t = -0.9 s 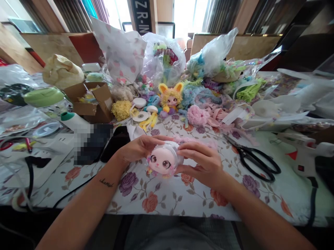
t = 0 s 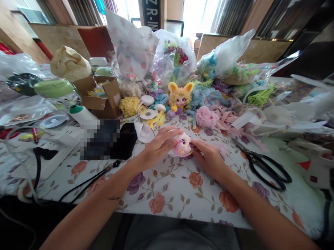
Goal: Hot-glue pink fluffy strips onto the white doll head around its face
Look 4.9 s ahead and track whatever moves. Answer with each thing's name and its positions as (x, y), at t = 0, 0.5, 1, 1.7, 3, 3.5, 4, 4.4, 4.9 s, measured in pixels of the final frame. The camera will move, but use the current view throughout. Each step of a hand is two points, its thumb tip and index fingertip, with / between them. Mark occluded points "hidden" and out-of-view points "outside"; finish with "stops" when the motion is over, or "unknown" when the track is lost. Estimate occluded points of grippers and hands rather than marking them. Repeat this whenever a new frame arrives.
white doll head: (181, 144) (181, 144) (179, 144) (177, 144) (178, 141) (170, 135) (162, 129) (165, 129) (165, 130)
bright pink fuzzy strip: hidden hidden hidden hidden (189, 147) (189, 142) (185, 146) (182, 146) (180, 140)
left hand: (176, 141)/(184, 132) (178, 152)/(185, 130) (174, 144)/(182, 129) (175, 158)/(179, 131) (182, 153)/(175, 130) (177, 143)/(165, 124) (162, 126)/(162, 122) (165, 127)/(166, 122) (161, 126)/(163, 124)
right hand: (193, 149)/(186, 144) (194, 149)/(187, 143) (194, 150)/(190, 145) (191, 149)/(189, 143) (194, 146)/(191, 147) (196, 144)/(195, 146) (190, 148)/(188, 152) (188, 149)/(186, 154) (184, 151)/(182, 154)

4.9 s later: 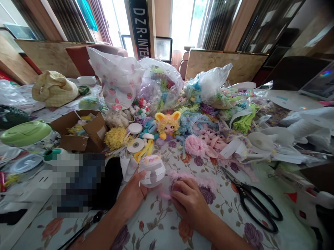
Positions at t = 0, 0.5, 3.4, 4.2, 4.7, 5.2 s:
white doll head: (152, 171) (151, 172) (151, 162) stops
bright pink fuzzy strip: (165, 195) (172, 177) stops
left hand: (147, 170)/(151, 161) (145, 170)/(154, 164) (142, 157)/(149, 154) (142, 159)/(148, 154) stops
right hand: (174, 195)/(171, 198) (176, 185)/(172, 189) (172, 119)/(175, 124) (169, 121)/(168, 117) (162, 113)/(162, 112) (172, 99)/(174, 100)

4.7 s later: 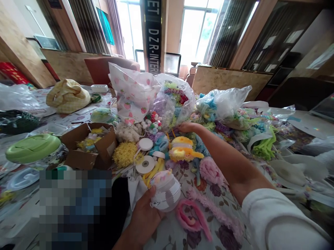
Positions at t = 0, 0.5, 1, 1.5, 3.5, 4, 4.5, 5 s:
white doll head: (165, 191) (166, 191) (165, 191) (165, 189) (159, 184) stops
bright pink fuzzy strip: hidden (187, 120) (188, 116) (195, 115) (188, 243) stops
yellow fluffy doll with ears: (182, 150) (182, 150) (182, 150) (182, 150) (181, 153) (181, 131) (178, 120) (178, 134)
left hand: (153, 185)/(159, 176) (155, 186)/(161, 175) (156, 185)/(161, 176) (157, 184)/(160, 176) (148, 179)/(155, 172) (149, 179)/(157, 173) stops
right hand: (174, 129)/(174, 128) (188, 117)/(190, 118) (191, 116)/(191, 112) (200, 103)/(197, 98) (199, 161)/(196, 156) (194, 120)/(196, 124) (189, 110)/(196, 112) (184, 126)/(186, 119)

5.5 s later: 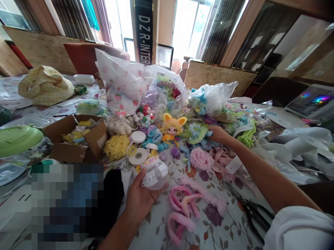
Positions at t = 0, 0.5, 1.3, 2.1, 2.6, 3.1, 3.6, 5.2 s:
white doll head: (155, 174) (153, 173) (154, 174) (155, 174) (155, 174) (155, 175) (155, 174) (159, 199)
yellow fluffy doll with ears: (172, 128) (172, 128) (172, 128) (181, 133) (186, 96) (172, 125) (171, 126) (175, 130)
bunch of blue and green fluffy strips: (198, 133) (216, 121) (209, 137) stops
left hand: (146, 169)/(153, 164) (145, 170)/(150, 165) (144, 170)/(151, 165) (147, 169)/(152, 164) (146, 169)/(153, 164) (146, 169)/(152, 164) (146, 169)/(152, 164) (147, 182)/(165, 179)
right hand: (207, 136)/(205, 135) (220, 116)/(220, 114) (199, 136)/(192, 124) (191, 132)/(190, 132) (194, 79)/(194, 84) (166, 115)/(167, 114) (167, 116)/(166, 115) unknown

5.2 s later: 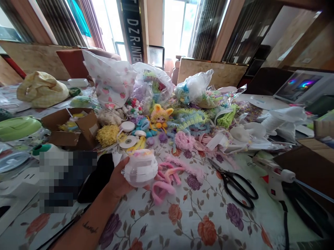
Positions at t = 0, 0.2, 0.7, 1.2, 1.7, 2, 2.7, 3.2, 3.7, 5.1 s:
white doll head: (141, 168) (142, 170) (147, 179) (153, 190) (137, 152) (138, 154) (135, 147) (144, 147) (157, 150) (161, 133)
bright pink fuzzy strip: (162, 188) (162, 188) (162, 188) (162, 188) (162, 188) (162, 170) (177, 169) (173, 170) (165, 188) (169, 187)
pale pink fluffy strip: (186, 166) (186, 166) (186, 166) (177, 160) (181, 153) (189, 154) stops

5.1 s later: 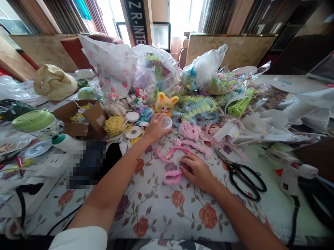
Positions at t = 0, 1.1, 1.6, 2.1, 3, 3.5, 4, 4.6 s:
bright pink fuzzy strip: (173, 176) (178, 172) (180, 156) (180, 154) (190, 165) (194, 160) (193, 157) (197, 172)
left hand: (172, 130)/(169, 116) (176, 170)/(175, 173) (99, 120)/(101, 114) (104, 104)/(103, 116) (188, 155)/(189, 160) (185, 149)/(190, 156) (188, 156)/(194, 169) (167, 180)/(163, 184)
right hand: (183, 166)/(179, 165) (187, 170)/(187, 172) (187, 168)/(187, 172) (186, 168)/(185, 171) (190, 165)/(195, 175) (197, 154)/(185, 154) (198, 152)/(191, 147) (215, 160)/(211, 156)

